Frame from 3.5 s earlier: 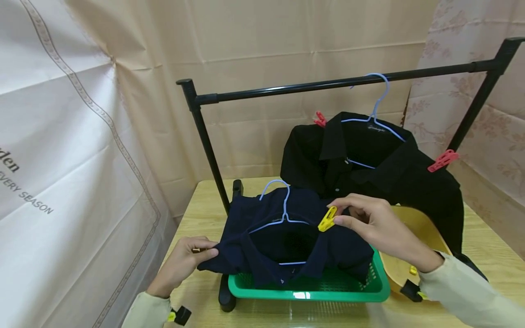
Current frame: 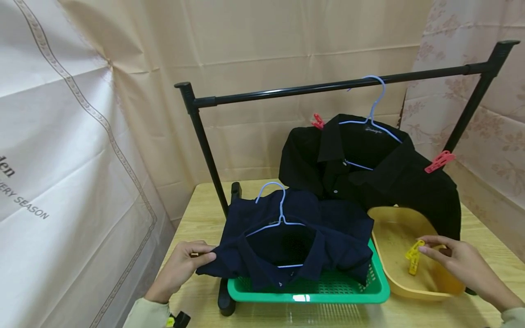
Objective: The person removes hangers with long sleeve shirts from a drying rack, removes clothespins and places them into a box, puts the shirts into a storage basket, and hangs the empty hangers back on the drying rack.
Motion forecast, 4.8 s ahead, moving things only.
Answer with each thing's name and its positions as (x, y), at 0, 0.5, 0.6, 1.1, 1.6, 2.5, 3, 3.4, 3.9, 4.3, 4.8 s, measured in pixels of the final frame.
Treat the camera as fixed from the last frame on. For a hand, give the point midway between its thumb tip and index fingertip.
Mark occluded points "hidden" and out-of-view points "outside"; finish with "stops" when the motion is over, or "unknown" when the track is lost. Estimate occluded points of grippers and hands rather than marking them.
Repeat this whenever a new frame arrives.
yellow clothespin: (414, 250) (417, 255) (417, 256) (415, 258) (407, 260) (387, 264) stops
light blue wire hanger: (282, 219) (282, 219) (282, 219) (282, 219) (283, 218) (282, 218) (282, 217) (283, 216) (283, 217) (279, 212) (279, 200)
left hand: (219, 253) (219, 253) (219, 253) (219, 252) (219, 252) (219, 252) (219, 252) (220, 250) (218, 249) (218, 247) (222, 236)
right hand: (419, 242) (421, 247) (421, 248) (415, 253) (409, 254) (442, 245) (435, 243) (391, 232) (360, 243) (363, 241) (362, 233)

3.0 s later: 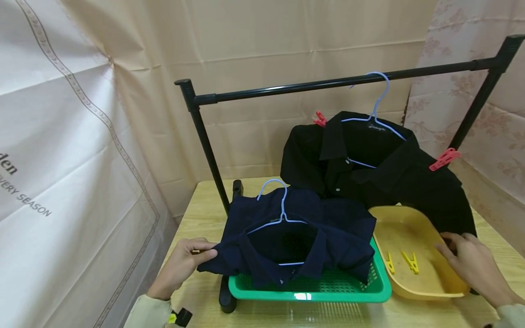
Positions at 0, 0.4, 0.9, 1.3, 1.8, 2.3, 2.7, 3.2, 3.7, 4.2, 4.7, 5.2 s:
navy blue shirt: (291, 237) (291, 236) (291, 235) (291, 234) (292, 231) (295, 231) (299, 230) (301, 229) (300, 230) stops
light blue wire hanger: (284, 216) (285, 215) (284, 215) (281, 210) (280, 199) (273, 205) (269, 207) (259, 207) (245, 209) (233, 208) (239, 209) (239, 211)
left hand: (220, 250) (221, 248) (219, 248) (219, 245) (223, 235) (237, 228) (248, 221) (256, 223) (246, 225) (236, 225) stops
right hand: (439, 242) (394, 232) (362, 242) (365, 240) (364, 232) (358, 233) (354, 233) (348, 232) (353, 226) (354, 213) (345, 220) (355, 218)

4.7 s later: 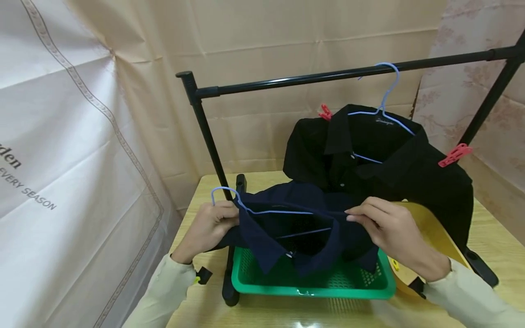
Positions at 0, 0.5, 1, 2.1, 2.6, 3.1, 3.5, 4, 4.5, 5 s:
light blue wire hanger: (242, 205) (241, 207) (237, 205) (244, 203) (244, 202) (243, 207) (244, 201) (243, 200) (233, 197) (231, 192)
left hand: (240, 222) (239, 223) (238, 221) (241, 217) (241, 217) (241, 219) (241, 214) (240, 214) (233, 213) (238, 209)
right hand: (349, 217) (360, 215) (356, 213) (353, 219) (357, 219) unknown

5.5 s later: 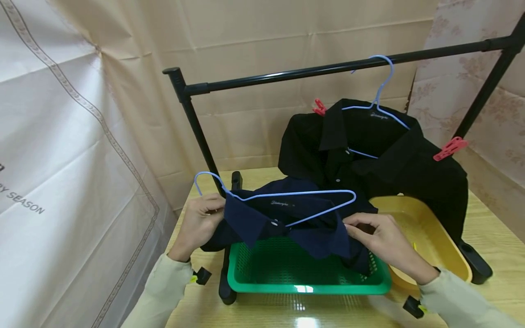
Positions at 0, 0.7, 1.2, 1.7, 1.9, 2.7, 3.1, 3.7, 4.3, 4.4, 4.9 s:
navy blue shirt: (294, 216) (293, 219) (294, 220) (293, 223) (294, 223) (293, 224) (295, 224) stops
light blue wire hanger: (228, 192) (236, 194) (242, 197) (244, 200) (246, 200) (264, 199) (286, 191) (301, 190) (316, 186) (319, 185) (347, 183)
left hand: (233, 209) (239, 212) (242, 212) (245, 213) (246, 214) (248, 215) (249, 216) (247, 217) (249, 221) stops
right hand: (344, 227) (343, 224) (370, 189) (345, 209) (339, 209) (350, 208) (373, 206) (383, 210) (399, 207) (403, 207) (434, 203)

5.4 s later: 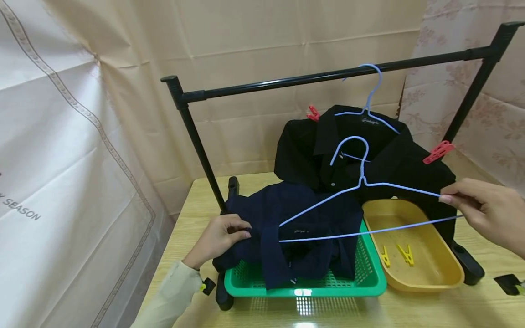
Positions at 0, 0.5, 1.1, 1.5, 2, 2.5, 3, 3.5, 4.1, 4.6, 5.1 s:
light blue wire hanger: (363, 179) (365, 176) (360, 169) (356, 163) (351, 156) (346, 152) (345, 139) (338, 113) (303, 101) (272, 119) (259, 128)
left hand: (253, 232) (261, 240) (258, 247) (240, 250) (218, 270) (225, 278) stops
right hand: (444, 197) (446, 196) (438, 199) (431, 198) (423, 197) (417, 199) (413, 196) (400, 184) (361, 169) (324, 177) (307, 190)

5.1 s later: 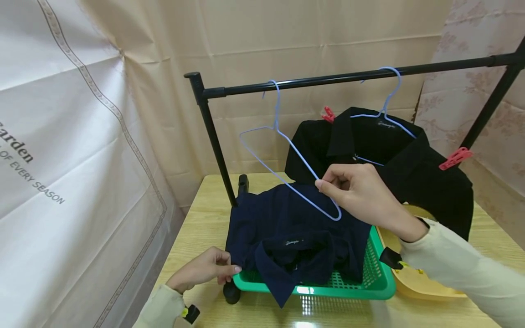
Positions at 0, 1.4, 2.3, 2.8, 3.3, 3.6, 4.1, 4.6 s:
navy blue shirt: (298, 235) (298, 235) (302, 230) (305, 224) (304, 231) stops
left hand: (234, 273) (234, 259) unknown
right hand: (321, 188) (311, 271) (285, 283) (328, 249) (342, 271) (343, 266) (366, 208) (370, 211)

